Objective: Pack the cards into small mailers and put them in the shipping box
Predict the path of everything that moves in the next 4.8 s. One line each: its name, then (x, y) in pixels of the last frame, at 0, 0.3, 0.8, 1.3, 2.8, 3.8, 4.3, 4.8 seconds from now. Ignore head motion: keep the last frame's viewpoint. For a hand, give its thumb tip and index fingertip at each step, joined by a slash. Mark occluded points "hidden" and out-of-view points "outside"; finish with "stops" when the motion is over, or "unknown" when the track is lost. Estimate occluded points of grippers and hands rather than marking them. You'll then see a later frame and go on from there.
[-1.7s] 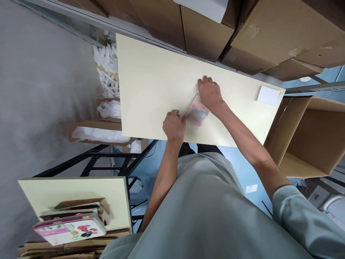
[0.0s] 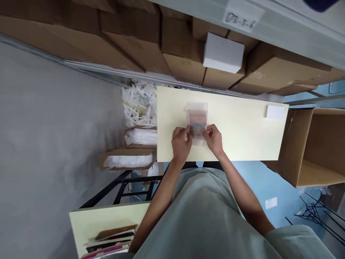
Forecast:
pink cards in translucent mailer: (197, 122) (174, 109) (171, 106) (175, 110) stops
small brown cardboard box: hidden hidden hidden hidden outside hidden (221, 246) (240, 157)
left hand: (187, 133)/(190, 126) (162, 121)/(168, 114) (166, 130)/(168, 120) (145, 248)/(149, 243) outside unknown
right hand: (202, 128)/(208, 132) (177, 115)/(180, 117) (177, 126)/(178, 124) (162, 226)/(164, 221) outside outside (253, 198)/(249, 188) (249, 158)/(249, 145)

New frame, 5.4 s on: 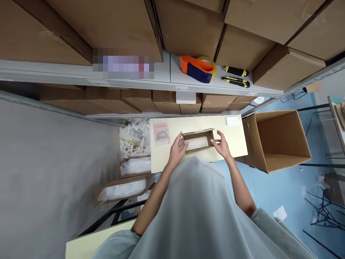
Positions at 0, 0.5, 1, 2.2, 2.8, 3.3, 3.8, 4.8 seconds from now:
orange and blue tape dispenser: (198, 69) (198, 69) (198, 69) (198, 69) (195, 66) (202, 121) (202, 139) (208, 149)
left hand: (187, 142)/(183, 133) (192, 143)/(189, 139) (189, 140)/(187, 138) (191, 126)/(193, 125) (192, 91)/(196, 86) (199, 135)/(197, 131) (190, 140)/(186, 132) (202, 140)/(202, 142)
right hand: (212, 140)/(216, 131) (208, 135)/(210, 135) (209, 136)/(210, 135) (212, 115)/(211, 117) (199, 76)/(198, 67) (200, 132)/(196, 125) (203, 148)/(198, 142) (208, 157)/(208, 155)

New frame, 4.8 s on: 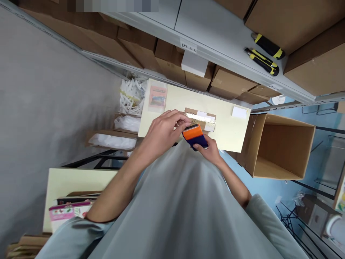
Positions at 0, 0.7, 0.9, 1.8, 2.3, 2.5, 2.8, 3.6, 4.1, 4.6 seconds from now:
small brown cardboard box: (201, 121) (201, 121) (201, 121) (186, 116) (203, 121) (205, 122) (209, 124) (206, 124) (208, 121) (192, 124)
orange and blue tape dispenser: (195, 136) (205, 125) (202, 121) (201, 121) (204, 124) (205, 125) (226, 130) (227, 129) (233, 101) (218, 9)
left hand: (188, 123)/(189, 125) (168, 116)/(169, 116) (171, 116)/(172, 117) (185, 118)/(181, 111) (198, 124)/(191, 112) (197, 128)/(189, 111) (198, 127)/(190, 110) (198, 130)/(190, 110) (208, 117)/(204, 90) (223, 64)/(227, 26)
right hand: (192, 144)/(195, 141) (204, 130)/(212, 133) (198, 126)/(207, 128) (195, 125)/(202, 125) (198, 127)/(205, 126) (198, 128)/(204, 127) (220, 134)/(223, 133) (218, 131)/(221, 130) (232, 106)/(233, 103) (222, 30)/(221, 24)

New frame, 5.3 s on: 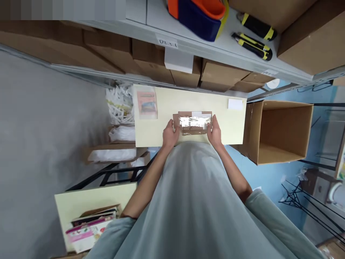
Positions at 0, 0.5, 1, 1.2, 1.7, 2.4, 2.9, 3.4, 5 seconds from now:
small brown cardboard box: (193, 122) (196, 122) (197, 116) (197, 109) (194, 119) (194, 115) (195, 116) stops
left hand: (178, 125)/(175, 120) (189, 119)/(184, 120) (181, 121)/(180, 117) (177, 125)/(180, 121) unknown
right hand: (209, 122)/(212, 113) (209, 117)/(211, 113) (216, 121)/(213, 120) (215, 126)/(212, 123) (211, 118)/(209, 119) (211, 125)/(214, 119) (210, 117)/(207, 108) (212, 112)/(205, 107) (143, 110)/(141, 106)

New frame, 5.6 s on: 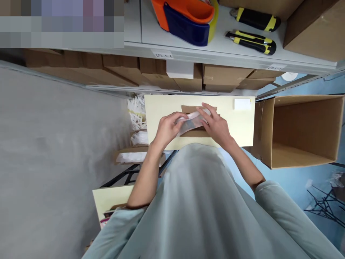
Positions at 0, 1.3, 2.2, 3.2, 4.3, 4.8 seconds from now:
orange and blue tape dispenser: (185, 19) (185, 19) (185, 19) (185, 19) (199, 115) (185, 135)
left hand: (183, 120)/(188, 119) (177, 127)/(171, 118) (189, 123)/(187, 114) (175, 52)/(185, 52) (183, 135)/(188, 127) (157, 139)/(159, 122)
right hand: (203, 119)/(195, 110) (218, 128)/(220, 120) (210, 121)/(211, 112) (192, 47)/(189, 27) (187, 130)/(190, 116) (187, 150)/(191, 138)

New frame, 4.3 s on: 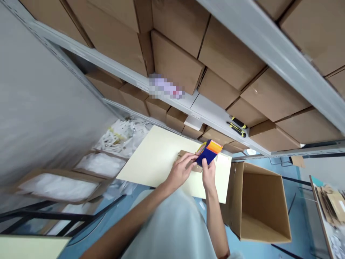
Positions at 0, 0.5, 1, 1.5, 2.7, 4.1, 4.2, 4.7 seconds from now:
orange and blue tape dispenser: (209, 153) (197, 163) (196, 166) (201, 176) (195, 160) (213, 168) (211, 169) (214, 167)
left hand: (195, 162)/(199, 158) (188, 156)/(189, 148) (193, 156)/(193, 160) (183, 156)/(182, 158) (177, 158)/(175, 155) (182, 158)/(180, 158) (182, 158)/(180, 158) (185, 154)/(181, 151)
right hand: (203, 158)/(202, 152) (192, 175)/(195, 167) (193, 178)/(196, 171) (202, 182)/(203, 178) (191, 162)/(197, 163) (214, 172)/(216, 171) (212, 172)/(214, 170) (216, 169)/(217, 169)

